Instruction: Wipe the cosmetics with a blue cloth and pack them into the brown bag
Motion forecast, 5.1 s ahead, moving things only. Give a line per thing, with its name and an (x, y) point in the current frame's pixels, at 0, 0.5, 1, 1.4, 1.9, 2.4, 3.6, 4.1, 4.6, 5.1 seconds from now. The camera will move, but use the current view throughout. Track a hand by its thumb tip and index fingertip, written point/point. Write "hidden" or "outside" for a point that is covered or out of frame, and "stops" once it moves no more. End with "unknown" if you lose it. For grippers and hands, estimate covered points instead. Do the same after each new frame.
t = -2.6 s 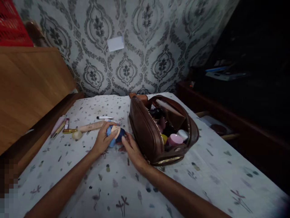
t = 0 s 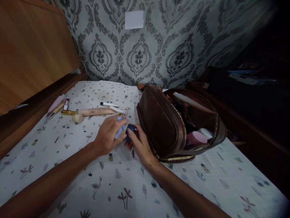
beige jar with navy lid: (130, 131) (125, 131) (127, 133) (130, 133) (126, 142) (126, 135) (161, 117) (203, 74) (171, 89) hidden
blue cloth: (120, 128) (114, 143) (111, 152) (122, 138) (119, 144) (117, 152) (141, 133) (164, 117) (169, 107) (168, 107)
left hand: (125, 133)/(128, 121) (120, 116)/(124, 126) (123, 119)/(122, 136) (130, 132)/(129, 121) (127, 128)/(121, 136) (121, 121)/(120, 124) (162, 89)/(151, 95) (187, 105)/(181, 100) (181, 105)/(180, 103) (178, 105)/(179, 103)
right hand: (127, 129)/(128, 129) (123, 139)/(125, 124) (119, 140)/(129, 120) (124, 139)/(130, 120) (120, 151)/(123, 123) (122, 146)/(129, 124) (162, 132)/(175, 89) (197, 80)/(208, 61) (172, 95)/(169, 86) (164, 96)/(161, 92)

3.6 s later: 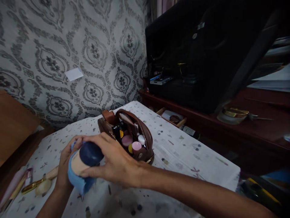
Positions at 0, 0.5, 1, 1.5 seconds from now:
beige jar with navy lid: (87, 158) (114, 108) (111, 118) hidden
blue cloth: (79, 179) (107, 146) (106, 137) (106, 137)
left hand: (84, 136)/(87, 137) (116, 130)/(118, 124) (112, 132)/(117, 127) (112, 132)/(117, 127)
right hand: (79, 176)/(79, 142) (112, 113)/(113, 99) (113, 122)/(109, 116) (113, 122)/(110, 119)

